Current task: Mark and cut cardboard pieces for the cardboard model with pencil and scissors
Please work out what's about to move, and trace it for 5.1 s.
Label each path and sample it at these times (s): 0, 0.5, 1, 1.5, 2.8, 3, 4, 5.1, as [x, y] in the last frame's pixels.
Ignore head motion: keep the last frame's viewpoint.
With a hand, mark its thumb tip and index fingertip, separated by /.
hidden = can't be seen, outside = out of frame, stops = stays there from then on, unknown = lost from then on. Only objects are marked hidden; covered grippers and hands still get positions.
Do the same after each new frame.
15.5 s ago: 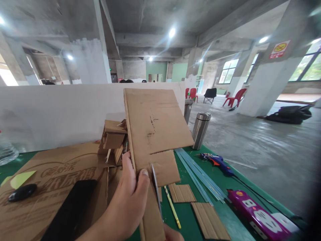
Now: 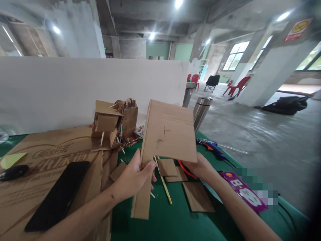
large marked cardboard sheet: [166, 136] [153, 133] [149, 135] [148, 136] [157, 154] stops
red and yellow scissors: [185, 167] [181, 162] [190, 162] stops
small cardboard rectangle: [168, 167] [168, 167] [172, 161] [185, 159] [198, 198] [197, 199] [144, 169] [144, 176]
ribbed cardboard rectangle: [198, 196] [198, 196] [198, 196] [198, 196] [202, 204] [202, 204] [146, 169] [146, 176]
small plain cardboard piece: [119, 172] [119, 172] [119, 172] [119, 172] [140, 170] [138, 169] [140, 168] [141, 176]
left hand: [158, 160]/[152, 157] [148, 158]/[142, 149] [143, 157]/[131, 136] [143, 159]/[138, 141] [141, 180]/[143, 153] [132, 181]/[139, 159] [145, 182]/[143, 156] [150, 198]/[145, 162]
right hand: [179, 156]/[180, 153] [173, 168]/[173, 155] [175, 168]/[173, 156] [184, 165]/[181, 151] [209, 216]/[190, 188] [205, 217]/[189, 185] [145, 185]/[143, 158] [141, 199]/[141, 164]

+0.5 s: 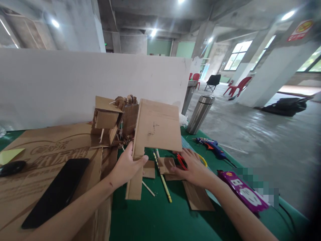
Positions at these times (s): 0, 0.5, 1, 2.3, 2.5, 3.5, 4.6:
large marked cardboard sheet: [154, 131] [151, 132] [149, 134] [158, 152] stops
red and yellow scissors: [183, 161] [192, 160] stops
small cardboard rectangle: [166, 165] [173, 160] [186, 157] [199, 197] [198, 197] [145, 167] [145, 174]
ribbed cardboard rectangle: [199, 196] [199, 196] [199, 196] [203, 203] [202, 203] [148, 167] [147, 174]
small plain cardboard piece: [148, 169] [148, 169] [148, 169] [141, 167] [139, 167] [140, 166] [142, 174]
left hand: [149, 156]/[142, 147] [143, 155]/[132, 134] [143, 157]/[139, 138] [141, 178]/[143, 151] [132, 179]/[139, 157] [146, 180]/[144, 154] [150, 197]/[145, 160]
right hand: [173, 166]/[174, 153] [175, 167]/[173, 154] [185, 164]/[182, 150] [208, 214]/[190, 187] [205, 215]/[190, 184] [146, 184]/[144, 156] [141, 198]/[141, 162]

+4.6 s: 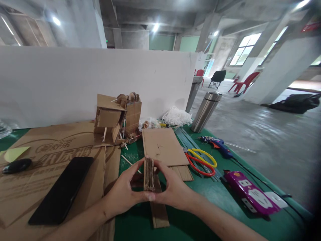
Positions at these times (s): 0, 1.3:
small cardboard rectangle: [149, 174] [155, 182]
ribbed cardboard rectangle: [152, 175] [160, 182]
small plain cardboard piece: [146, 174] [151, 183]
left hand: [155, 197]/[149, 159] [161, 212]/[153, 162]
right hand: [145, 198]/[145, 161] [143, 213]/[146, 172]

